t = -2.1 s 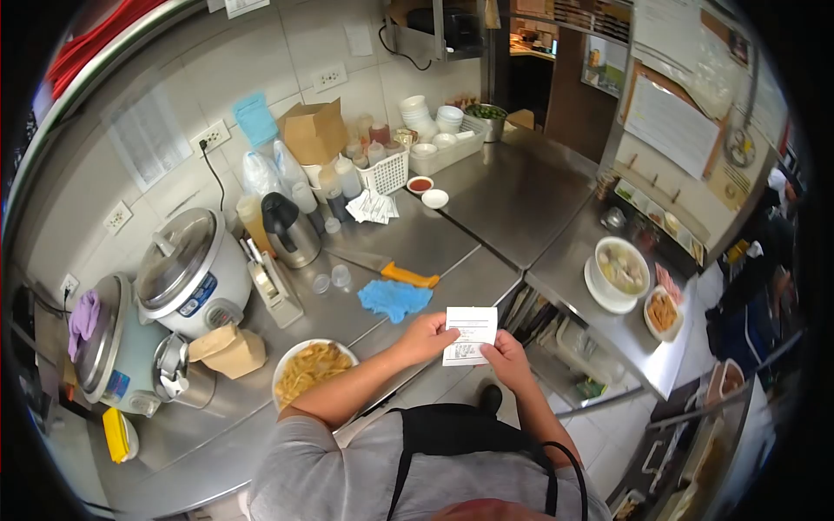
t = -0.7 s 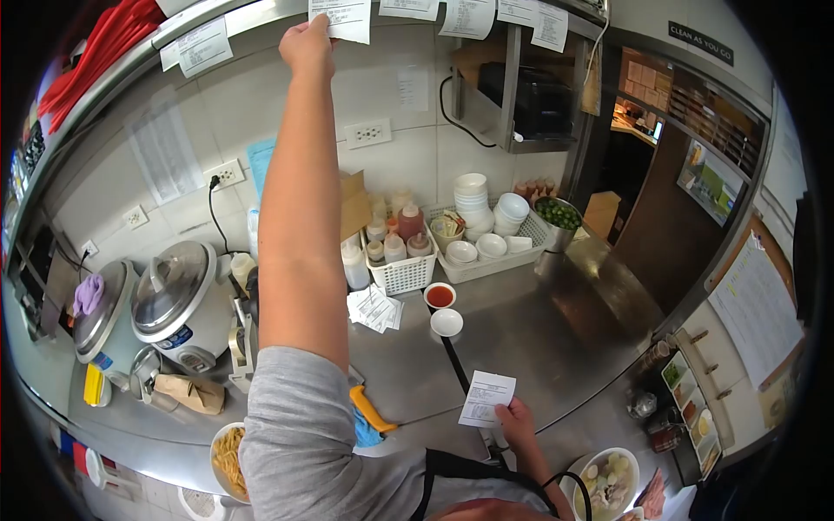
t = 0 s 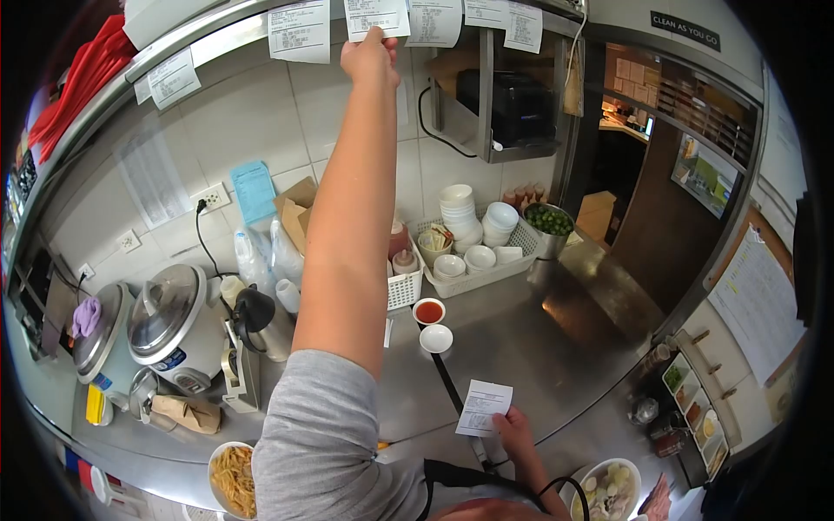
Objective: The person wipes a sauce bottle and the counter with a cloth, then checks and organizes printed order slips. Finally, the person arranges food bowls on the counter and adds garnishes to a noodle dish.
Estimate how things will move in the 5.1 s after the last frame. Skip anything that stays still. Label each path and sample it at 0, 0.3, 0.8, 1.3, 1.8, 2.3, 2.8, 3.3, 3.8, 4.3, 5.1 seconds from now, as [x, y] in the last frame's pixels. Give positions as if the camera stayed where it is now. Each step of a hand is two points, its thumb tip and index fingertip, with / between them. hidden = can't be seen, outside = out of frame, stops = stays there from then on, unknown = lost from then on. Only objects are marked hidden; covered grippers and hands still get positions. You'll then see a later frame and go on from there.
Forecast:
printed order slip: [485, 408] [483, 408] [497, 392] [495, 396] [504, 387] [518, 348] [519, 327] [523, 310] [515, 307] stops
printed order slip: [300, 31] [300, 31] [296, 34] [302, 32] [299, 32] [261, 41] stops
printed order slip: [377, 17] [371, 14] [367, 18] [367, 18] [367, 18] [367, 18] [346, 27] [331, 24] [327, 21] [327, 21] [350, 19]
left hand: [379, 27]/[372, 33] [373, 24]/[367, 31] [291, 50]/[300, 65] [310, 35]/[305, 43] [307, 36]/[302, 39] [300, 39]/[302, 50] [342, 38]/[334, 43] [327, 37]/[320, 40] [331, 37]/[327, 42] [332, 37]/[328, 43] [359, 35]/[353, 36]
right hand: [495, 416]/[491, 409] [493, 415]/[488, 409] [508, 401]/[503, 393] [506, 404]/[501, 396] [514, 398]/[509, 390] [528, 359]/[523, 349] [532, 336]/[527, 323] [536, 318]/[530, 309] [530, 316]/[523, 306] stops

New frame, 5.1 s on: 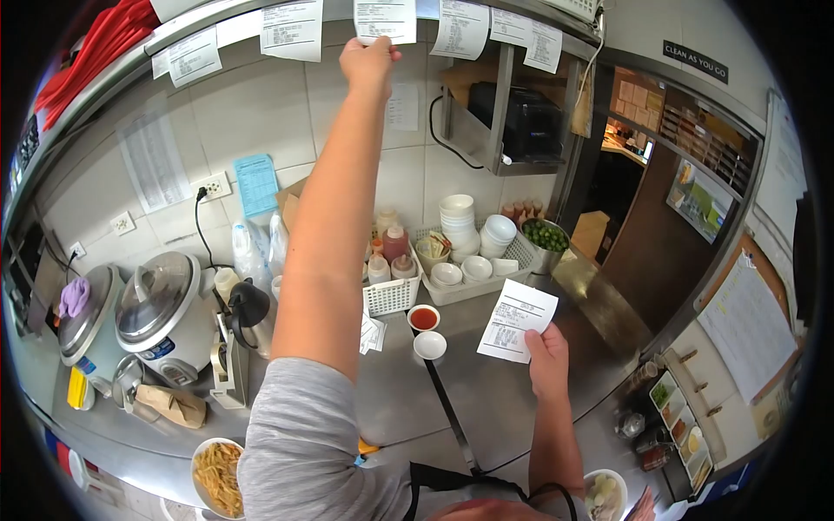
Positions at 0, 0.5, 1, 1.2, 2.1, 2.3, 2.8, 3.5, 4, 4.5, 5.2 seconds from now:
printed order slip: [517, 322] [522, 328] [510, 332] [525, 326] [273, 20] hidden hidden hidden hidden hidden [247, 33]
printed order slip: [292, 30] [291, 30] [331, 16] [330, 23] stops
white bowl of soup with underplate: [603, 496] [603, 496] [603, 496] [603, 496] [603, 496] [603, 496] [603, 496] [601, 490] [585, 430] [564, 380] [560, 364]
left hand: [388, 37]/[381, 37] [341, 26]/[340, 37] [357, 18]/[361, 26] [379, 50]/[396, 72] [249, 28]/[252, 37] [252, 32]/[257, 36] [399, 130]/[397, 125] [579, 472]/[577, 464] [562, 418]/[558, 408] [538, 373]/[536, 366] [531, 357]/[528, 357]
right hand: [530, 331]/[524, 320] [534, 339]/[530, 325] [523, 343]/[517, 330] [539, 335]/[533, 324] [546, 376]/[544, 371] [613, 409]/[612, 404] outside outside/[600, 516] [584, 464]/[595, 456] [566, 409]/[579, 405] [611, 485]/[632, 467]

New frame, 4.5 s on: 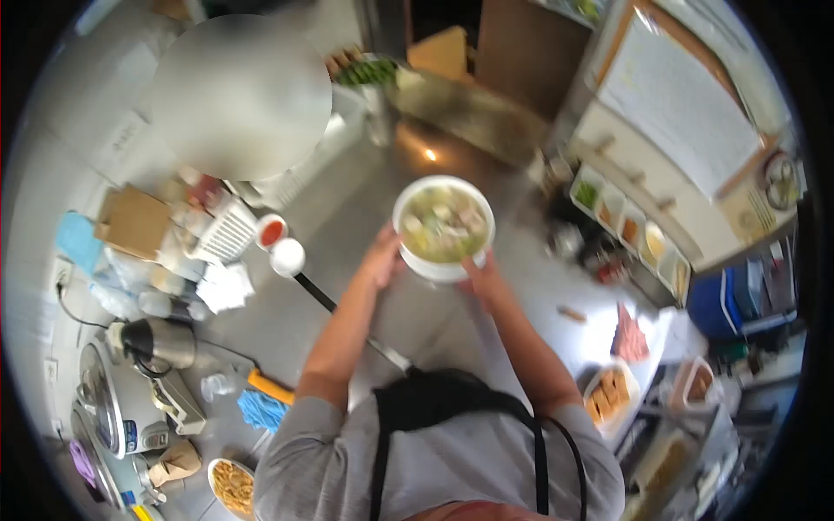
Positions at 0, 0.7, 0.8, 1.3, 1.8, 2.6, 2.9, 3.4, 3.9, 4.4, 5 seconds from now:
white bowl of soup with underplate: [444, 225] [433, 206] stops
wooden clothespin: [572, 314] [572, 314] [571, 317] [533, 259] [487, 226] stops
pinch of chopped green onion: hidden hidden hidden hidden hidden hidden hidden [577, 170] [437, 201] stops
left hand: [406, 232]/[405, 221] [391, 216]/[394, 214] [390, 215]/[393, 215] [391, 216]/[397, 218] [389, 215]/[393, 215] [394, 214]/[392, 203] [394, 214]/[394, 203] [384, 218]/[385, 209] [380, 221]/[383, 213] stops
right hand: [464, 257]/[483, 243] [573, 320]/[590, 293] [582, 330]/[594, 313] [543, 276]/[547, 278] [498, 224]/[502, 227] [595, 197]/[595, 196] [583, 189]/[582, 191] [579, 158]/[576, 156] [444, 180]/[438, 176] [597, 187]/[597, 190] [599, 214]/[599, 210]

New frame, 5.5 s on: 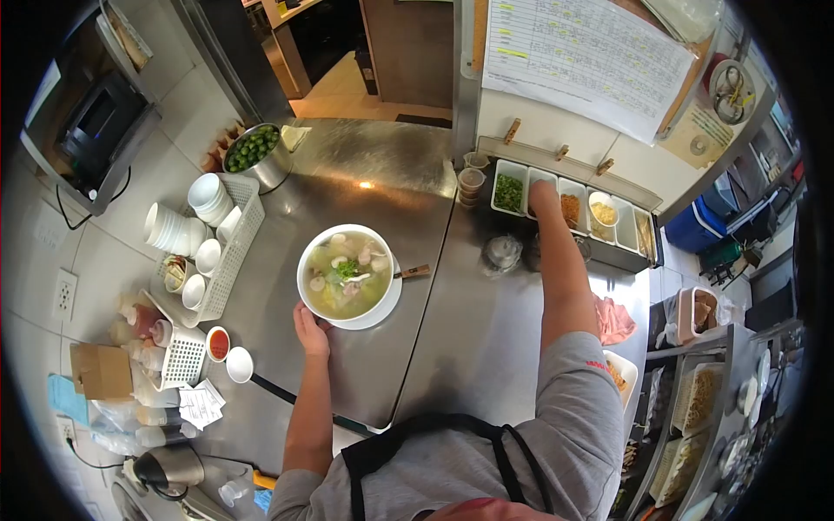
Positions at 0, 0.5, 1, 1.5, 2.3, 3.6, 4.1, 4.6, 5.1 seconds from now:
metal tongs: hidden hidden hidden hidden hidden hidden hidden [433, 270] [385, 280]
pinch of fried garlic: hidden [546, 195] [379, 229] [349, 264] [353, 270] stops
left hand: [303, 308]/[308, 300] [304, 308]/[310, 299] [304, 307]/[310, 299] [305, 307]/[310, 298] [314, 304]/[310, 289] [328, 330]/[318, 321] stops
right hand: [536, 189]/[536, 192] [546, 180]/[545, 178] [374, 231]/[370, 224] [336, 262]/[346, 259] [376, 317]/[371, 327] [649, 251]/[649, 249] [657, 270]/[658, 264] [458, 288]/[449, 290] [400, 291]/[393, 291]

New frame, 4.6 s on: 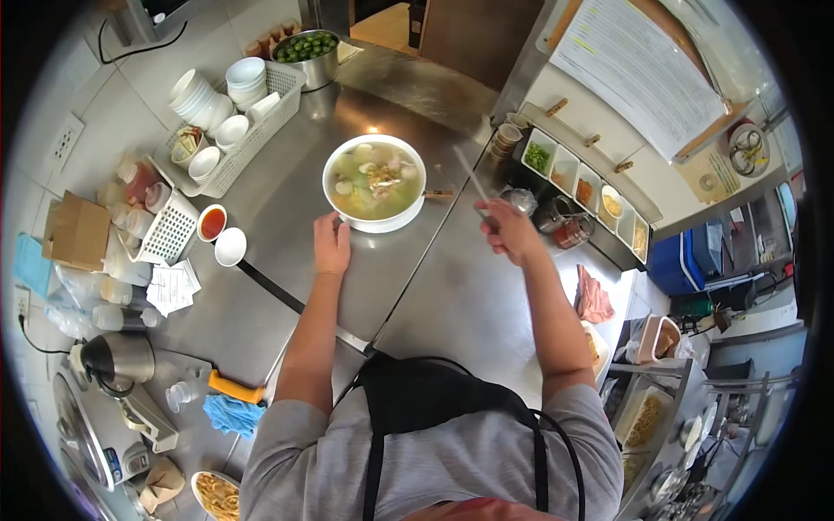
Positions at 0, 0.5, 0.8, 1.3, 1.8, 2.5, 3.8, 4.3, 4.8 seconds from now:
metal tongs: [474, 185] [421, 186] [422, 185] [425, 178] [421, 181] [422, 177] [449, 260] [643, 234] hidden
left hand: [344, 225]/[337, 215] [342, 225]/[337, 214] [343, 227]/[337, 215] [343, 226]/[337, 214] [342, 226]/[336, 214] [342, 225]/[337, 215] [405, 236]/[401, 237] [420, 227]/[431, 231] [374, 241]/[389, 242]
right hand: [494, 206]/[482, 207] [434, 199]/[425, 199] [433, 198]/[424, 199] [434, 196]/[425, 197] [432, 200]/[423, 201] [432, 196]/[423, 196] [500, 288]/[489, 266] [640, 244]/[640, 240] [611, 258]/[617, 259]

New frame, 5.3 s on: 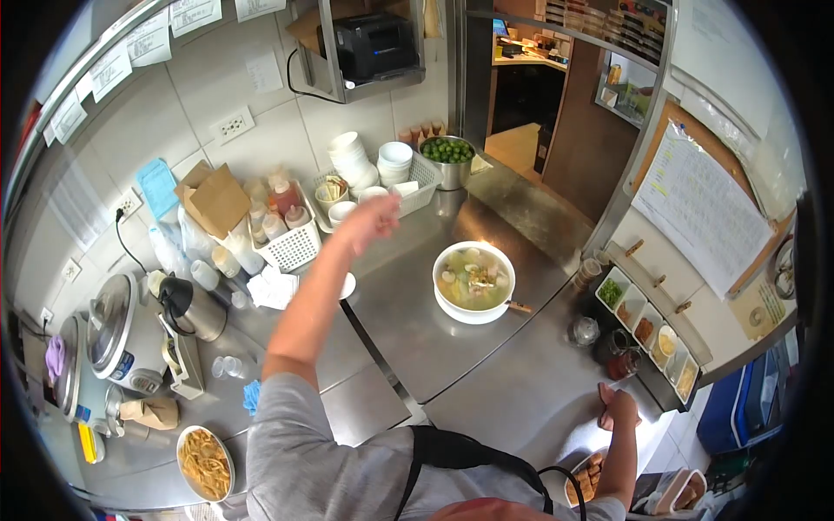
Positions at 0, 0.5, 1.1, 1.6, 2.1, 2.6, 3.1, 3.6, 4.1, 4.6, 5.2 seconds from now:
printed order slip: hidden outside [261, 124] [230, 204] [260, 256] [258, 280] [265, 284] stops
white bowl of fried noodles: [205, 462] [205, 462] [205, 462] [205, 462] [205, 462] [205, 462] [205, 462] [205, 462] [203, 464] [204, 459] [214, 425]
blue cloth: [252, 396] [252, 396] [252, 396] [252, 396] [252, 396] [252, 396] [252, 396] [252, 396] [274, 397] [276, 402] [388, 384]
left hand: [393, 200]/[400, 200] outside outside [224, 214]/[225, 210] [254, 259]/[254, 261] [258, 294]/[237, 281] [185, 443]/[173, 438] [188, 494]/[198, 493] [184, 479]/[203, 474] [191, 476]/[204, 472] [204, 450]/[211, 441]
right hand: [608, 401]/[613, 403] [602, 388]/[613, 398] [598, 400]/[611, 400] [600, 411]/[609, 385] [570, 377]/[588, 351] [501, 373]/[507, 358] [398, 383]/[413, 377] [321, 451]/[319, 441] [264, 432]/[256, 419] [253, 420]/[253, 415] [380, 387]/[389, 379]

